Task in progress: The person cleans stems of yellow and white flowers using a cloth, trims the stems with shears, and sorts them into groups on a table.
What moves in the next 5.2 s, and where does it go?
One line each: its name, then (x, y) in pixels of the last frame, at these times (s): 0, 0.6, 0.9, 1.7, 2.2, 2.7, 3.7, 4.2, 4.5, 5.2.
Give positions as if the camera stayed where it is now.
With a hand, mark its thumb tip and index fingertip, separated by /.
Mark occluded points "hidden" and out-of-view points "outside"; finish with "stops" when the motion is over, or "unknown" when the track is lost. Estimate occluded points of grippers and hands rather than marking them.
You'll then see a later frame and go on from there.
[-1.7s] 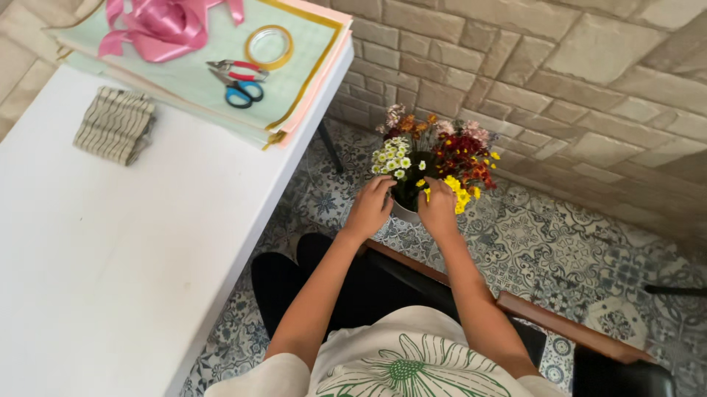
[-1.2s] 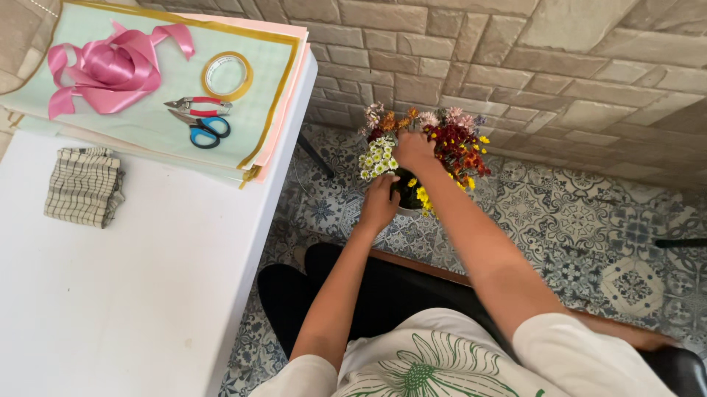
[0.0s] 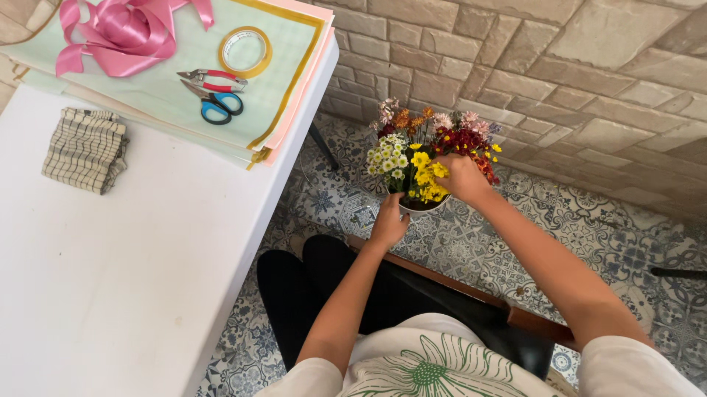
bunch of yellow flowers: (426, 179) (419, 167) (427, 163) (454, 165) (447, 168) (440, 168) (438, 155) (364, 162) (184, 274) outside
left hand: (408, 214)/(405, 195) (422, 180)/(407, 152) (422, 181)/(411, 153) (417, 204)/(411, 168) (413, 205)/(407, 175) (411, 208)/(407, 177) (410, 209)/(402, 176) (392, 190)/(385, 165) (346, 196)/(332, 177) (152, 378)/(109, 339)
right hand: (436, 179)/(432, 163) (447, 159)/(443, 134) (447, 183)/(445, 162) (427, 187)/(435, 174) (428, 185)/(435, 177) (421, 187)/(428, 178) (421, 176)/(429, 171) (390, 166)/(399, 157) (312, 193)/(325, 179) (141, 325)/(130, 320)

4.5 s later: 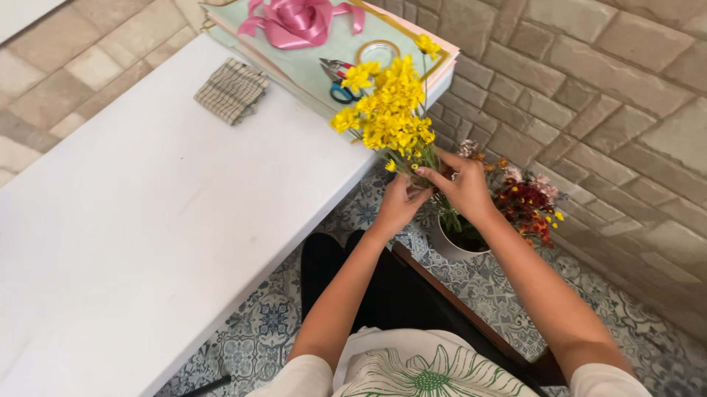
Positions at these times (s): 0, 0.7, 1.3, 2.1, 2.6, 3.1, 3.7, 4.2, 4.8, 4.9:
bunch of yellow flowers: (400, 130) (211, 241) (190, 252) (169, 232) (167, 220) (137, 227) (129, 236) (141, 229) (147, 248) (164, 250)
checkered cloth: (232, 92) (232, 92) (234, 82) (316, 194) (310, 210) (327, 203) (347, 175) (352, 193) (364, 192) (371, 183)
left hand: (433, 187)/(425, 169) (254, 252)/(228, 215) (229, 266)/(207, 229) (210, 238)/(181, 212) (223, 225)/(192, 198) (187, 232)/(153, 205) (168, 247)/(132, 219) (181, 234)/(149, 215) (187, 239)/(156, 222) (194, 244)/(162, 228)
right hand: (414, 169)/(426, 163) (256, 213)/(246, 209) (232, 117)/(237, 94) (294, 232)/(279, 203) (274, 220)/(290, 212) (288, 214)/(302, 207) (322, 175)/(332, 177) (317, 199)/(333, 193) (347, 163)/(383, 180) (342, 164)/(385, 182)

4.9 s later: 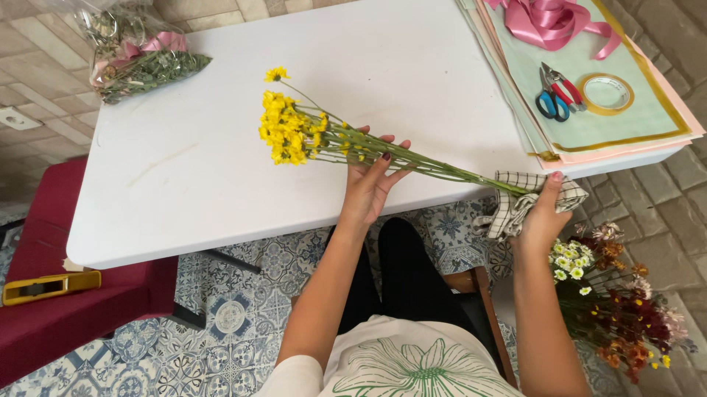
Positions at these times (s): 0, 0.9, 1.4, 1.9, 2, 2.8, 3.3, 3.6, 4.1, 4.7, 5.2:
bunch of yellow flowers: (356, 146) (384, 185) (369, 185) (351, 183) (348, 177) (334, 177) (326, 175) (289, 173) (285, 152) (317, 126) (349, 118)
checkered cloth: (528, 202) (497, 204) (522, 203) (521, 195) (528, 201) (529, 189) (516, 197) (555, 142) outside (430, 42) (430, 42)
small piece of clear tape: hidden hidden hidden hidden hidden hidden hidden (417, 195) (397, 207) (396, 210) (384, 228)
left hand: (389, 155)/(370, 128) (421, 191)/(399, 168) (406, 189)/(383, 164) (385, 187)/(363, 163) (381, 186)/(360, 160) (366, 183)/(346, 161) (360, 182)/(339, 157) (309, 176)/(292, 150) (307, 159)/(300, 136) (335, 144)/(328, 122) (344, 137)/(364, 133)
right hand: (554, 168)/(559, 210) (539, 203)/(519, 182) (563, 204)/(546, 194) (572, 196)/(550, 171) (586, 198)/(565, 177) (539, 170)/(536, 183) (560, 163)/(558, 196) (593, 112)/(599, 128) (444, 18)/outside (567, 57)/(557, 53) (568, 83)/(575, 82)

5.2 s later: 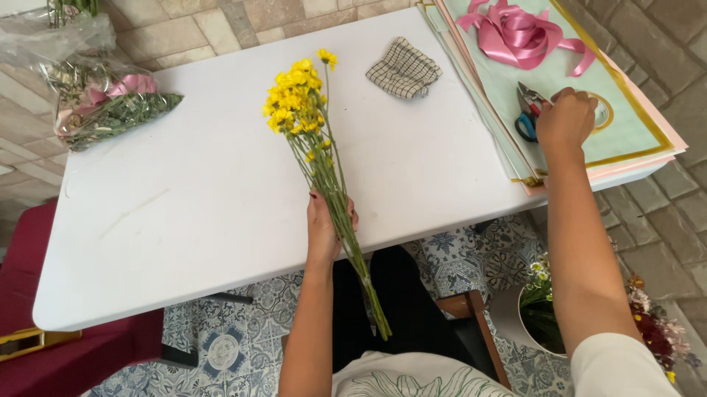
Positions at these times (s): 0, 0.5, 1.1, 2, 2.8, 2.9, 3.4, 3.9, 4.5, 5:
bunch of yellow flowers: (320, 168) (332, 172) (336, 174) (349, 177) (332, 143) (335, 140) (347, 145) stops
red-handled shears: (535, 101) (532, 97) (556, 106) (393, 166) (415, 287) (412, 284) (410, 291) (411, 290) (406, 281) (417, 294)
small piece of clear tape: (366, 282) (390, 274) (388, 280) (383, 283) (378, 248) (378, 250) (384, 254) (383, 251) (383, 253) (383, 257)
left hand: (316, 189)/(338, 180) (350, 194)/(349, 178) (349, 198)/(350, 179) (389, 217)/(345, 170) (334, 154)/(342, 146) (333, 151)/(347, 144) (338, 153)/(358, 138) (340, 150)/(362, 130) (340, 151)/(358, 153) (343, 151)/(362, 155)
right hand: (548, 105)/(555, 103) (531, 104)/(551, 93) (584, 79)/(537, 101) (415, 153)/(381, 188) (415, 255)/(407, 319) (415, 255)/(404, 318) (408, 261)/(403, 312) (405, 260)/(406, 317) (407, 261)/(407, 312) (414, 262)/(411, 318)

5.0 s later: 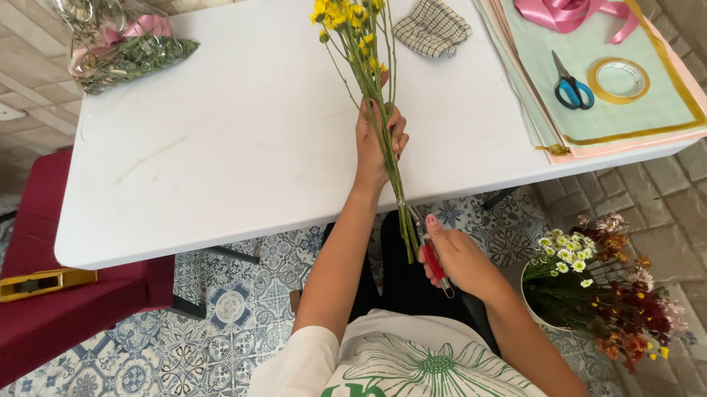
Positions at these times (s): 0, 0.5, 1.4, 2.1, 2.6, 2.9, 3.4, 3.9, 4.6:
bunch of yellow flowers: (372, 92) (376, 90) (376, 89) (375, 90) (371, 91) (368, 93) (366, 108) stops
red-handled shears: (428, 249) (428, 248) (424, 248) (426, 245) (420, 243) (418, 242) (412, 232) (425, 246) (433, 187)
left hand: (369, 92)/(388, 98) (373, 94)/(393, 96) (372, 95)/(392, 92) (372, 97)/(389, 91) (369, 97)/(386, 95) (367, 101)/(383, 98) (365, 110)/(380, 115) stops
right hand: (431, 212)/(422, 267) (430, 214)/(423, 270) (424, 216)/(418, 269) (423, 214)/(424, 265) (418, 209)/(418, 261) (417, 211)/(418, 261) (413, 203)/(413, 251) (426, 212)/(424, 267) (445, 172)/(422, 206)

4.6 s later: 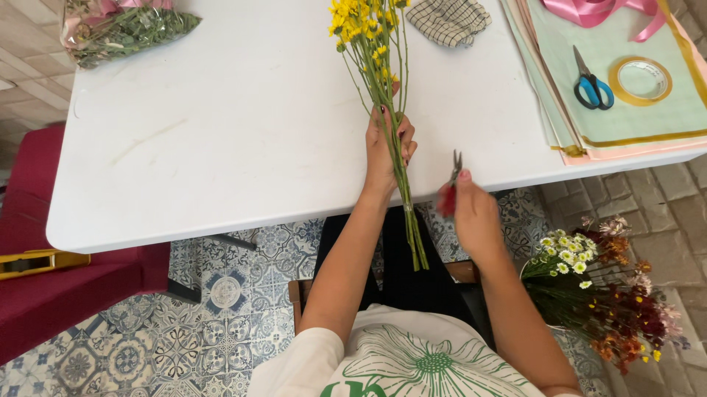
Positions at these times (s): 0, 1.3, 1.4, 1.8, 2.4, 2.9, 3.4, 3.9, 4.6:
bunch of yellow flowers: (383, 97) (355, 85) (357, 83) (357, 84) (347, 89) (350, 89) (349, 89) (344, 89) (293, 107)
red-handled shears: (452, 185) (492, 103) stops
small piece of clear tape: (408, 206) (395, 192) (393, 191) (392, 195) (372, 211) (371, 266) (492, 185) (514, 143) (504, 139)
left hand: (379, 100)/(398, 106) (366, 87)/(376, 63) (370, 90)/(379, 66) (370, 94)/(381, 70) (348, 92)/(359, 107) (356, 98)/(366, 73) (358, 99)/(367, 72) (358, 100)/(366, 76) (336, 111)/(315, 91)
right hand: (464, 170)/(435, 203) (398, 194)/(400, 181) (396, 193)/(397, 182) (398, 194)/(399, 191) (372, 210)/(372, 218) (366, 262)/(370, 265) (499, 189)/(498, 180) (531, 142)/(526, 126) (382, 133)/(381, 126)

